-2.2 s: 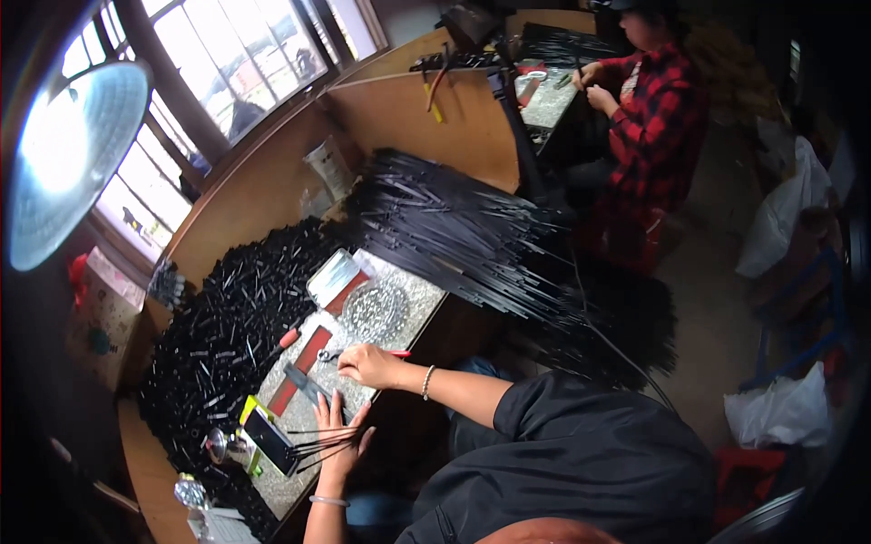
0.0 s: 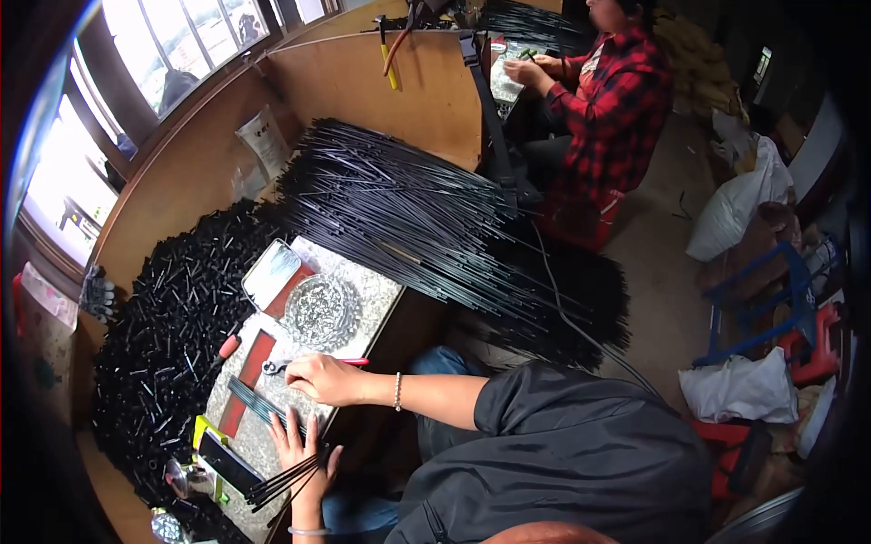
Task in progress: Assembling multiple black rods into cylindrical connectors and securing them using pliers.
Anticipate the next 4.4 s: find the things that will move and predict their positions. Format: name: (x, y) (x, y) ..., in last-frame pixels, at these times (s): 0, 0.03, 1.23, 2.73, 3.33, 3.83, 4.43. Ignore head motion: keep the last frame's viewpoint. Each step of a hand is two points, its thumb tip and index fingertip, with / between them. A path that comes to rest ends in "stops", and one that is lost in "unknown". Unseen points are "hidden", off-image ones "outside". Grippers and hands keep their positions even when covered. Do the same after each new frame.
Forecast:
bundle of thin black rods: (291, 438) (291, 438) (298, 430) (308, 430) stops
left hand: (338, 450)/(313, 418) (339, 450)/(315, 418) (339, 445)/(335, 420) (337, 443)/(337, 416) unknown
right hand: (296, 386)/(295, 382) (296, 385)/(296, 381) (297, 381)/(296, 375) (246, 351)/(255, 346) (243, 357)/(252, 353) (243, 357)/(249, 356) (239, 361)/(238, 362)

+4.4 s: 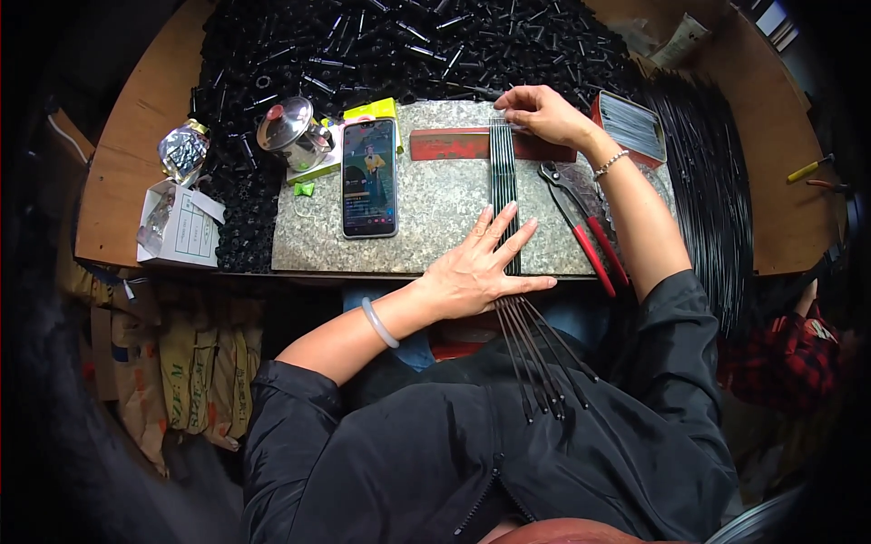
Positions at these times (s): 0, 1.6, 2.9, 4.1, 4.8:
bundle of thin black rods: (509, 252) (538, 300) (532, 294) (528, 292) (579, 307)
thin silver wire: hidden (620, 336) (619, 338) (581, 353) hidden
left hand: (509, 286)/(556, 279) (563, 329)/(607, 293) (569, 327)/(591, 309) (571, 342)/(577, 312) (520, 272)/(528, 207)
right hand: (505, 115)/(499, 113) (637, 335)/(643, 339) (638, 343)/(647, 343) (596, 359)/(598, 352) (627, 324)/(613, 334)

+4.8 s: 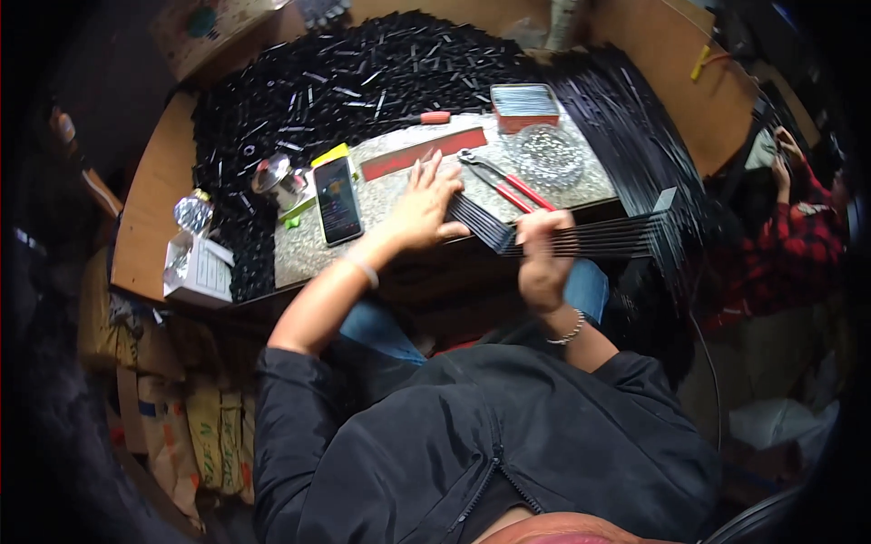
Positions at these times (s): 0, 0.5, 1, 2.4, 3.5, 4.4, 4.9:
bundle of thin black rods: (517, 241) (435, 264) (480, 290) (494, 313) (498, 301) (491, 344) (484, 349)
thin silver wire: hidden hidden hidden (501, 243) (508, 245) (496, 263) (482, 266)
thin silver wire: hidden hidden hidden (493, 237) (493, 238) (479, 258) (473, 260)
left hand: (470, 238)/(461, 187) (378, 261)/(377, 270) (495, 256)/(466, 162) (376, 109)/(378, 95) (416, 95)/(397, 101) (416, 253)/(435, 255) (415, 255)/(442, 250)
right hand: (543, 222)/(540, 238) (500, 354)/(500, 293) (457, 293)/(453, 294) (492, 251)/(472, 272) (495, 251)/(474, 270) (487, 284)/(479, 290) (474, 293)/(467, 297)

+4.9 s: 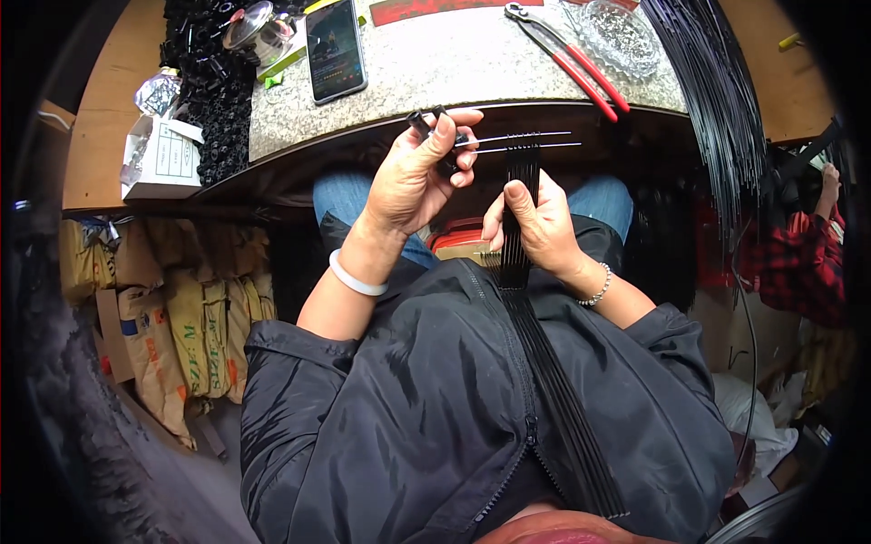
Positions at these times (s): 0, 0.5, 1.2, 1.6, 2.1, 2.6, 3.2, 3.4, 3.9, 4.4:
black cylindrical connector with flared tip: (427, 133) (435, 125) (437, 116) (436, 120) (436, 123) (417, 150) (427, 154) (425, 154) (437, 145) (433, 135)
black tubular connector: (441, 117) (471, 117) (480, 112) (485, 118) (489, 120) (489, 128) (486, 132) (487, 137) (489, 134) (484, 129)
thin silver wire: (528, 147) (524, 150) (525, 143) (525, 144) (523, 145) (523, 145) (522, 150) (515, 150) (509, 146) (498, 143)
left hand: (439, 117)/(476, 117) (469, 120)/(493, 119) (484, 117)/(491, 126) (489, 123)/(489, 127) (490, 128)/(486, 129) (458, 143)/(487, 124) (492, 156)/(487, 130) (488, 159)/(489, 135) (487, 156)/(488, 149) (477, 153)/(480, 146)
right hand: (514, 180)/(499, 183) (513, 186)/(482, 176) (515, 178)/(496, 182) (515, 179)/(498, 182) (513, 180)/(495, 186) (506, 180)/(486, 180) (516, 182)/(484, 181) (517, 177)/(483, 188) (525, 166)/(478, 199) (518, 158)/(464, 204)

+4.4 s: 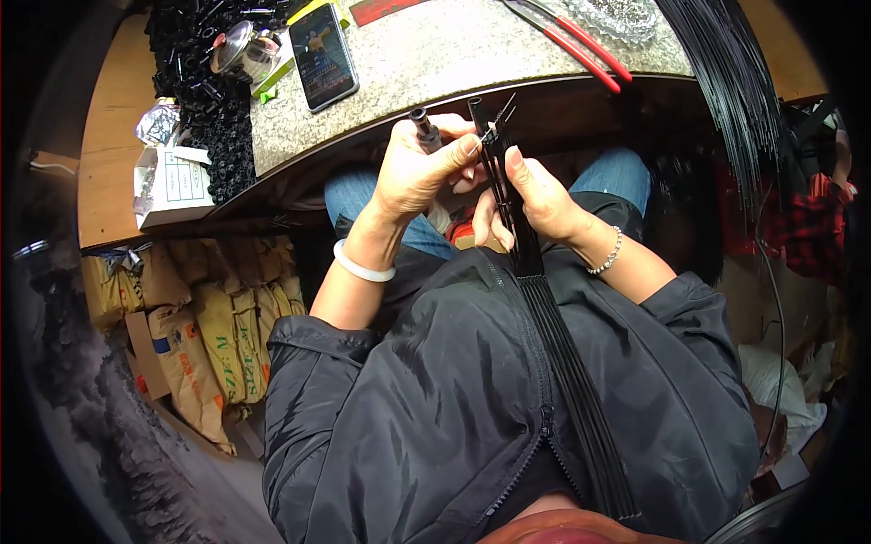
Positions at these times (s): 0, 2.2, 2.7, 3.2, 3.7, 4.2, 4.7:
black cylindrical connector with flared tip: (427, 129) (469, 82) (468, 80) (474, 82) (481, 89) (490, 93) (506, 90)
thin silver wire: (495, 129) (511, 125) (511, 123) (513, 125) (517, 126) (507, 133) (521, 132)
thin silver wire: (497, 118) (493, 121) (493, 120) (499, 123) (506, 126) (517, 122) (529, 116)
left hand: (474, 143)/(477, 135) (469, 73)/(486, 66) (474, 87)/(499, 89) (486, 100)/(494, 100) (498, 149)/(499, 89) (509, 154)/(504, 97) (506, 164)/(517, 124)
right hand: (517, 143)/(469, 195) (515, 145)/(498, 206) (517, 143)/(499, 203) (520, 145)/(501, 205) (525, 146)/(505, 205) (531, 151)/(511, 209) (540, 158)/(517, 219)

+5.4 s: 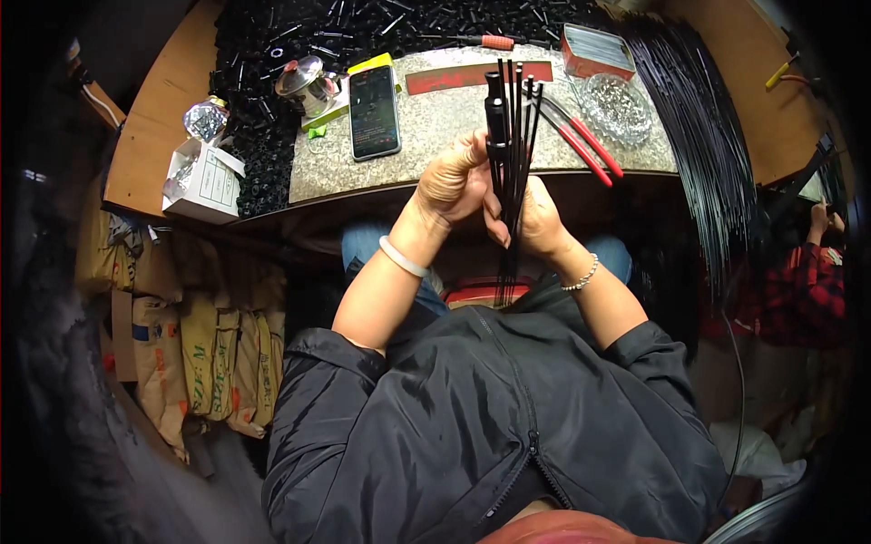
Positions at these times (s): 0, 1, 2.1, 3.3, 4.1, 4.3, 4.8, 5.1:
bundle of thin black rods: (512, 190) (479, 192) (477, 193) (472, 202) (474, 204) stops
black cylindrical connector with flared tip: (495, 112) (487, 125) (475, 124) (468, 130) (467, 131) (467, 130) (465, 130) (475, 129)
left hand: (466, 138)/(511, 135) (494, 165)/(490, 146) (473, 164)/(478, 147) (465, 159)/(471, 144) (459, 161)/(469, 138) (477, 163)/(475, 140) (470, 160)/(465, 142) (472, 164)/(477, 140)
right hand: (515, 171)/(496, 212) (503, 184)/(494, 181) (488, 175)/(476, 173) (481, 179)/(475, 181) (480, 178)/(469, 176) (479, 179)/(470, 173) (484, 181)/(478, 180) (489, 177)/(483, 178)

